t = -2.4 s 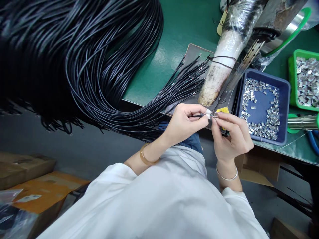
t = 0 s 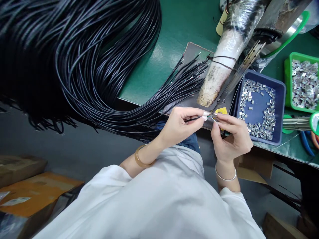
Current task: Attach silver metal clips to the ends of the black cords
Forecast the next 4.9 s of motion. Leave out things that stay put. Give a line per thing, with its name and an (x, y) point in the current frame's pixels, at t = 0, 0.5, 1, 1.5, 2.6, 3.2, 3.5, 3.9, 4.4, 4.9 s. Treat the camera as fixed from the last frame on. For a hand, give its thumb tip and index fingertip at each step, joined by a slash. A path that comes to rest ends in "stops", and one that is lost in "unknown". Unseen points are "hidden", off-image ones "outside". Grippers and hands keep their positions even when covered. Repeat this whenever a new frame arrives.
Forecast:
black cord: (193, 119) (193, 117) (193, 118) (193, 125) (195, 118) (194, 126) (190, 140) hidden hidden hidden
black cord: hidden hidden hidden hidden hidden hidden hidden hidden (199, 141) (194, 124)
silver metal clip: (214, 118) (213, 116) (212, 116) (210, 122) (214, 116) (213, 126) (204, 143) hidden hidden hidden
silver metal clip: hidden hidden hidden hidden hidden hidden hidden hidden (259, 112) (215, 123)
thin silver solder wire: hidden hidden hidden hidden hidden hidden (259, 99) (264, 84) (268, 90) (227, 105)
left hand: (208, 119)/(212, 118) (210, 120)/(208, 121) (208, 118)/(210, 119) (205, 124)/(209, 124) (209, 119)/(209, 118) (206, 129)/(206, 130) (198, 142)/(200, 141) (188, 101)/(188, 100) (209, 148)/(214, 142) (213, 126)/(207, 129)

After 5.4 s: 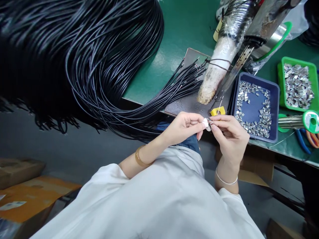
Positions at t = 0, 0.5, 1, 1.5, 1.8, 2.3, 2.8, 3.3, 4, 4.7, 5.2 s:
black cord: (195, 123) (196, 129) (194, 121) (193, 116) (194, 115) (194, 112) (195, 113) stops
silver metal clip: (210, 123) (211, 132) (214, 122) (211, 118) (211, 117) (212, 114) stops
left hand: (213, 129)/(206, 133) (211, 139)/(210, 139) (208, 124)/(208, 124) (208, 120)/(208, 120) (209, 118)/(208, 117) (209, 115)/(208, 116) (208, 115)/(208, 117) (209, 115)/(208, 117) (207, 115)/(209, 117) (208, 116)/(208, 118) (209, 115)/(208, 116)
right hand: (211, 126)/(211, 123) (209, 130)/(208, 130) (216, 127)/(217, 127) (211, 124)/(213, 124) (209, 123)/(210, 124) (212, 120)/(213, 121) (210, 121)/(212, 123) (211, 121)/(213, 123) (210, 122)/(213, 124) (211, 121)/(215, 124) (211, 119)/(213, 120)

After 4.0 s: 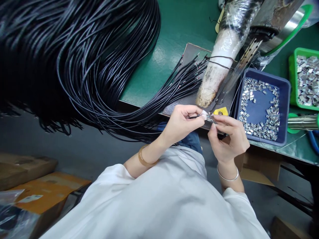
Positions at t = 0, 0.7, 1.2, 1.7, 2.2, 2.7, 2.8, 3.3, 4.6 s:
black cord: (194, 117) (195, 118) (196, 117) (195, 118) (194, 119) (195, 117) (195, 117) (194, 118) (191, 122)
left hand: (207, 118)/(210, 120) (208, 119)/(209, 121) (210, 118)/(209, 119) (210, 120)/(209, 120) (207, 119)/(208, 122) (208, 119)/(212, 121) (208, 118)/(212, 120) (206, 119)/(210, 122) (209, 124)/(206, 126)

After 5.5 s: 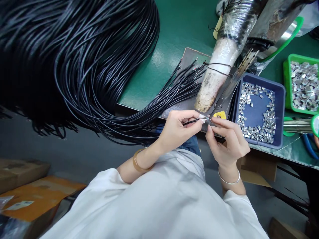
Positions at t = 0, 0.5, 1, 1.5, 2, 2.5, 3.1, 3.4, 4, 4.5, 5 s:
black cord: (191, 123) (190, 129) (198, 132) (192, 130) (192, 126) (192, 124) (190, 126) (191, 147) hidden hidden hidden
black cord: hidden hidden hidden hidden hidden hidden hidden hidden hidden (161, 82) (191, 131)
silver metal clip: (208, 121) (213, 125) (211, 129) (210, 129) (211, 124) (212, 121) (209, 124) (203, 149) hidden hidden hidden
thin silver solder wire: hidden hidden hidden hidden hidden hidden hidden hidden (260, 101) (266, 97) (233, 103)
left hand: (205, 122)/(206, 124) (204, 128)/(210, 126) (200, 134)/(208, 130) (202, 131)/(206, 132) (205, 125)/(207, 125) (207, 123)/(209, 121) (205, 126)/(203, 126) (197, 150)/(195, 155) (175, 98)/(177, 91) (159, 101)/(156, 101) (206, 131)/(200, 134)
right hand: (208, 127)/(210, 130) (222, 132)/(225, 131) (206, 134)/(206, 137) (213, 130)/(210, 132) (223, 131)/(228, 127) (211, 125)/(213, 126) (208, 130)/(211, 133) unknown

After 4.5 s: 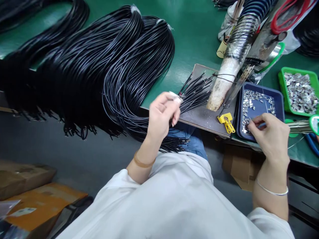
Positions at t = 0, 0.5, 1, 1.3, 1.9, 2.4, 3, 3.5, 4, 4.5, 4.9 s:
black cord: (182, 88) (203, 128) (205, 130) (206, 131) (205, 125) (205, 123) (206, 121) (206, 119) (206, 121) (205, 122) (205, 119)
silver metal clip: hidden (228, 127) (220, 130) (219, 132) (219, 129) (220, 125) (220, 122) (220, 120) (220, 120) (219, 122) (220, 118)
thin silver solder wire: (265, 101) (238, 104) (231, 107) (232, 106) (232, 111) (228, 111) hidden hidden hidden hidden hidden
left hand: (180, 102)/(177, 103) (217, 127)/(211, 132) (221, 135)/(216, 136) (221, 137)/(214, 143) (219, 130)/(215, 129) (217, 126)/(215, 128) (216, 123)/(218, 123) (218, 120)/(219, 122) (217, 123)/(218, 122) (216, 123)/(216, 124) (220, 120)/(217, 122)
right hand: (251, 124)/(254, 124) (227, 132)/(228, 131) (221, 132)/(220, 131) (218, 134)/(219, 133) (223, 134)/(225, 132) (229, 131)/(232, 130) (220, 127)/(222, 128) (220, 126)/(222, 126) (221, 124)/(222, 124) (220, 127)/(223, 127) (221, 122)/(221, 122)

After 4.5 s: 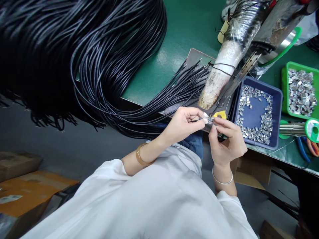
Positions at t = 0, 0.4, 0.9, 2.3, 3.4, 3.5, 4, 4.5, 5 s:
black cord: (195, 121) (196, 117) (195, 121) (194, 122) (196, 143) hidden hidden hidden hidden
black cord: hidden hidden hidden hidden hidden hidden (165, 58) (207, 154) (198, 125)
silver metal clip: (211, 121) (212, 117) (212, 121) (214, 120) (206, 148) hidden hidden hidden hidden
thin silver solder wire: hidden hidden hidden hidden (259, 110) (255, 99) (257, 98) (260, 92) (249, 97)
left hand: (208, 123)/(208, 124) (212, 120)/(208, 121) (209, 123)/(205, 122) (212, 122)/(212, 122) (198, 147)/(201, 148) (197, 134)/(199, 131) (170, 82)/(167, 79) (212, 159)/(216, 161) (210, 130)/(208, 129)
right hand: (212, 127)/(214, 128) (213, 122)/(213, 122) (213, 128)/(215, 129) (213, 124)/(214, 124) (264, 134)/(269, 125) (265, 130)/(270, 125) (245, 121)/(249, 122) (251, 120)/(251, 121) (222, 128)/(223, 129)

